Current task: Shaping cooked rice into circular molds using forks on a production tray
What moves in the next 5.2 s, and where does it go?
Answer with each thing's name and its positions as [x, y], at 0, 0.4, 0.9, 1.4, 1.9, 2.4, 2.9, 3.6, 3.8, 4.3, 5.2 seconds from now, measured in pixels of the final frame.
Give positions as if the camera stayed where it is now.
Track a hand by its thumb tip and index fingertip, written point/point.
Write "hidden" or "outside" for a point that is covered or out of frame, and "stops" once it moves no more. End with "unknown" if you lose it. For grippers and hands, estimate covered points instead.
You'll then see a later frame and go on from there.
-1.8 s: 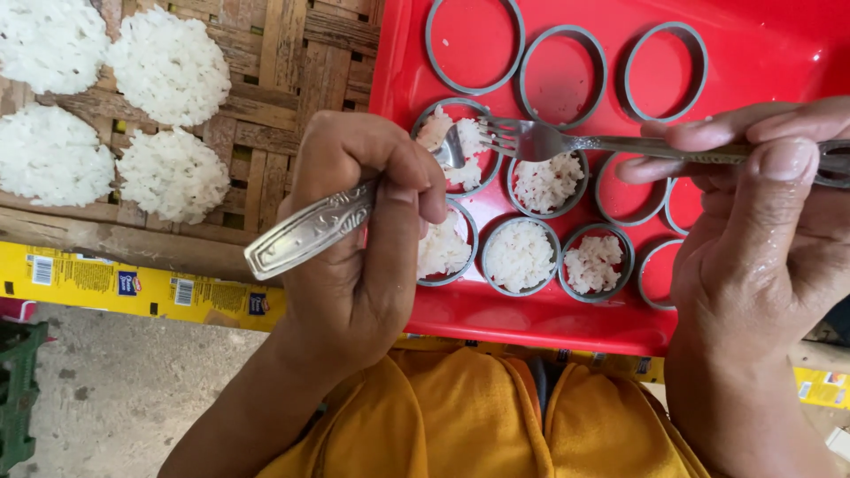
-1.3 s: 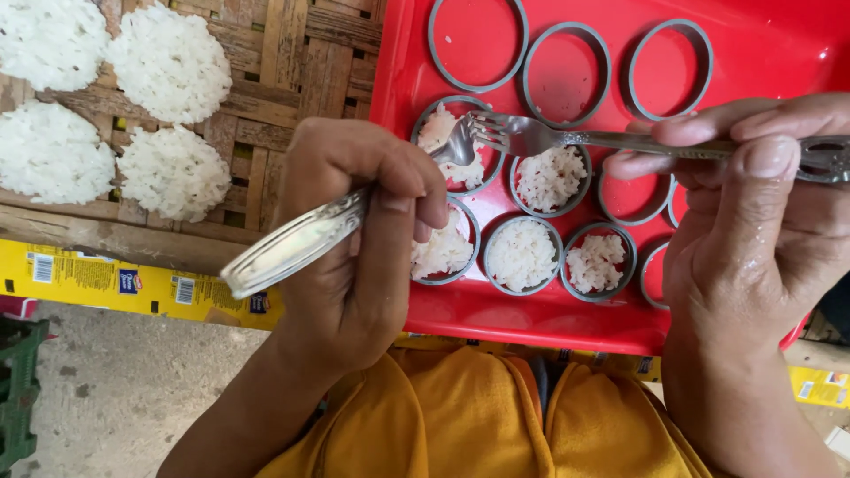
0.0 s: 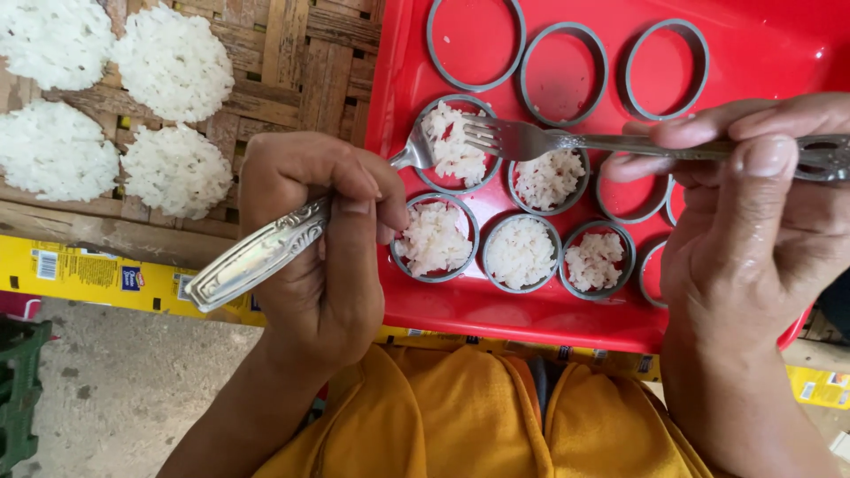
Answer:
silver fork with broad engraved handle: [323, 212] [328, 210] [300, 244] [314, 234] [319, 236] [333, 234] [309, 245] [345, 233] [326, 259] [343, 250] [343, 251]
slim silver fork with ornate pierced handle: [660, 146] [647, 142] [643, 140] [643, 154] [660, 141] [639, 163] [673, 165] [658, 158] [650, 175] [658, 175] [659, 167]
left hand: [351, 181]/[357, 195] [358, 176]/[366, 194] [332, 210]/[323, 223] [342, 204]/[342, 216] [344, 205]/[355, 226] [363, 206]/[372, 224] [347, 210]/[339, 223] [372, 208]/[383, 228] [366, 231]/[360, 244] [386, 227]/[392, 233] [379, 220]/[381, 238]
right hand: [780, 138]/[737, 138] [752, 132]/[722, 133] [726, 128]/[713, 127] [742, 138]/[716, 135] [795, 141]/[769, 135] [726, 159]/[711, 149] [826, 166]/[785, 141] [790, 153]/[758, 144] [737, 170]/[719, 163] [771, 167]/[753, 157] [782, 150]/[762, 140]

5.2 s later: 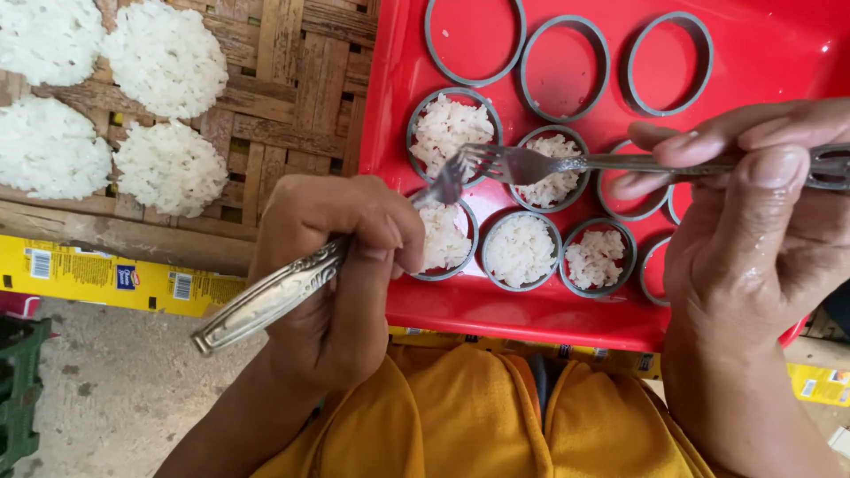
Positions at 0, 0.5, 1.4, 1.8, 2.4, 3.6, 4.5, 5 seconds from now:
silver fork with broad engraved handle: [337, 252] [352, 238] [350, 234] [276, 242] [287, 256] [300, 233] stops
slim silver fork with ornate pierced handle: [661, 165] [671, 158] [661, 170] [669, 166] [646, 177] [651, 139] [643, 148] [644, 146]
left hand: [375, 221]/[376, 238] [383, 207]/[396, 238] [381, 207]/[388, 232] [313, 206]/[303, 221] [328, 222]/[316, 238] [330, 200]/[341, 222] stops
right hand: [789, 147]/[767, 137] [799, 144]/[765, 137] [803, 158]/[775, 145] [817, 156]/[763, 149] [747, 171]/[723, 158] [779, 142]/[743, 139] [762, 152]/[731, 140] [759, 151]/[740, 137]

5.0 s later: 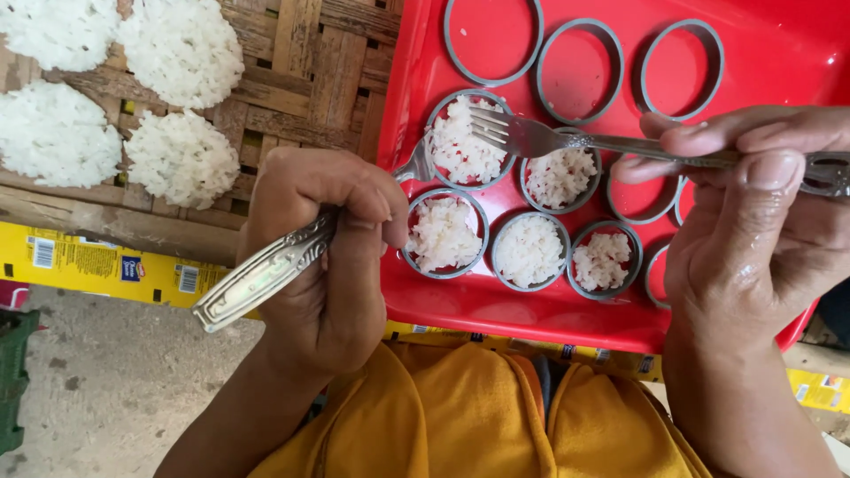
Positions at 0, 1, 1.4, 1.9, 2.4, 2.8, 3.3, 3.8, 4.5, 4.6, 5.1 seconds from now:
silver fork with broad engraved handle: [323, 226] [350, 201] [343, 199] [344, 198] [336, 198] [325, 187] [331, 209] [349, 211] [386, 207] [387, 203] [374, 205]
slim silver fork with ornate pierced handle: [661, 150] [654, 143] [662, 144] [650, 158] [657, 148] [651, 141] [663, 162] [661, 170] [684, 150] [692, 151] [677, 142]
left hand: [354, 197]/[369, 217] [380, 166]/[398, 198] [375, 163]/[390, 191] [370, 157]/[391, 193] [371, 163]/[383, 187] [362, 150]/[370, 170] [367, 180]/[380, 198] [380, 183]/[392, 207] [423, 175]/[439, 208] [419, 171]/[436, 203] [404, 172]/[426, 202]
right hand: [777, 158]/[757, 143] [768, 163]/[755, 143] [807, 168]/[781, 164] [776, 171]/[734, 169] [772, 158]/[748, 145] [797, 154]/[768, 139] [811, 158]/[778, 144] [784, 161]/[760, 152] [828, 154]/[775, 149] [838, 152]/[755, 145] [817, 164]/[765, 148]

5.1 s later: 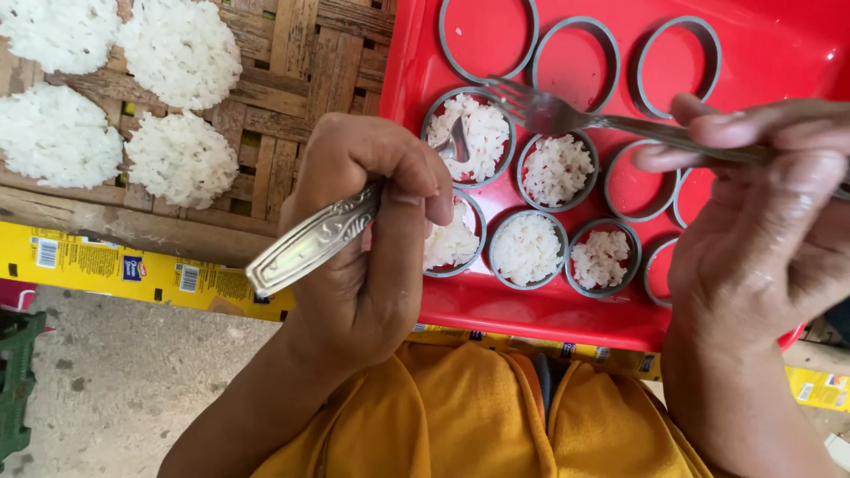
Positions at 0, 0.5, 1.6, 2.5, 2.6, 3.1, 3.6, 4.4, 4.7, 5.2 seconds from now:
silver fork with broad engraved handle: [369, 200] [383, 184] [373, 197] [383, 184] [381, 183] [379, 182] [376, 182] [407, 193] [405, 196] [404, 200]
slim silver fork with ornate pierced handle: [675, 137] [664, 140] [670, 125] [665, 124] [668, 123] [670, 125] [679, 126] [693, 140] [691, 139] [684, 151]
left hand: [398, 167]/[421, 198] [415, 153]/[434, 190] [405, 167]/[425, 194] [414, 155]/[432, 187] [413, 153]/[431, 186] [408, 156]/[428, 182] [407, 154]/[427, 180] [440, 165]/[459, 200] stops
right hand: [815, 158]/[764, 143] [803, 157]/[745, 140] [810, 134]/[772, 130] [793, 130]/[756, 130] [794, 132]/[760, 128] [822, 141]/[775, 125] [819, 136]/[759, 132] [835, 148]/[758, 131] [833, 148]/[761, 127] [828, 152]/[758, 141]

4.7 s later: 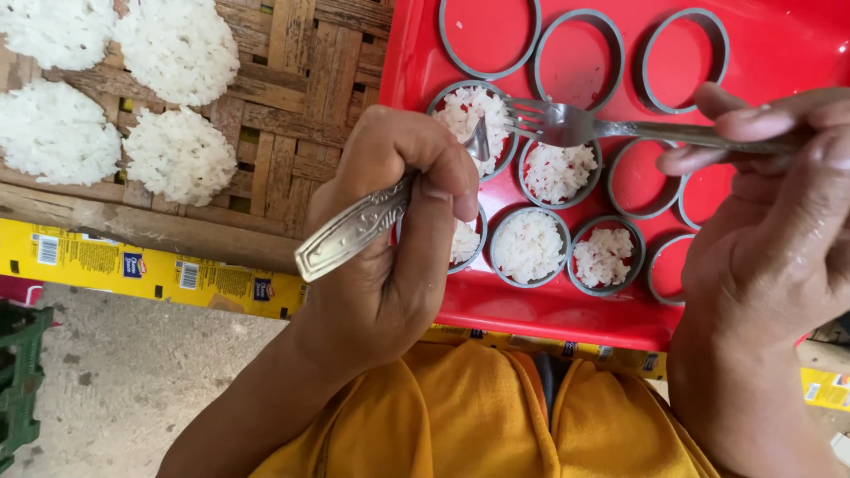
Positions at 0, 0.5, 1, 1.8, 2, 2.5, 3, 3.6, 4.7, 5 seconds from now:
silver fork with broad engraved handle: [401, 195] [400, 199] [393, 199] [385, 217] [368, 223] [342, 236] [349, 226] [333, 226] [298, 334] [302, 326]
slim silver fork with ornate pierced handle: [695, 135] [688, 148] [688, 150] [678, 160] [682, 160] [670, 164] [670, 167] [670, 169] [670, 234] [653, 235]
left hand: [435, 163]/[454, 200] [433, 165]/[451, 201] [426, 165]/[446, 202] [418, 181]/[438, 216] [406, 191]/[422, 221] [377, 197]/[393, 226] [380, 189]/[394, 223] [366, 188]/[381, 215] [336, 301]/[342, 320] [338, 293]/[346, 315]
right hand: [841, 144]/[767, 123] [836, 149]/[764, 137] [828, 146]/[780, 133] [827, 152]/[793, 136] [827, 152]/[784, 139] [830, 161]/[776, 127] [816, 162]/[781, 144] [819, 162]/[787, 153] [823, 244]/[757, 223] [761, 224]/[724, 214]

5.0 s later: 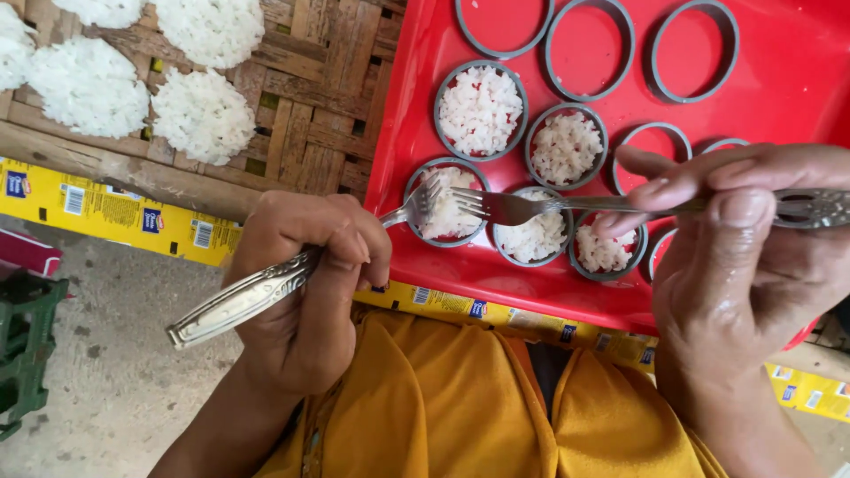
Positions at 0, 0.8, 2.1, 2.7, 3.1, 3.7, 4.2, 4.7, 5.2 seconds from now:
silver fork with broad engraved handle: [307, 263] [333, 268] [278, 264] [275, 272] [276, 280] [291, 302] [284, 284] [278, 284] [319, 289]
slim silver fork with ornate pierced handle: [651, 204] [656, 220] [633, 202] [624, 195] [619, 223] [636, 238] [648, 243] [628, 242] [635, 243]
left hand: [342, 235]/[349, 257] [368, 245]/[377, 264] [321, 240]/[316, 256] [325, 247]/[321, 262] [326, 251]/[323, 271] [342, 279]/[351, 298] [329, 256]/[333, 281] [324, 253]/[328, 278] [359, 259]/[373, 288]
right hand: [754, 191]/[721, 186] [789, 229]/[762, 215] [769, 193]/[734, 171] [738, 189]/[726, 173] [748, 218]/[732, 203] [782, 246]/[760, 217] [796, 260]/[776, 222] [743, 243]/[725, 223] [764, 240]/[741, 230]

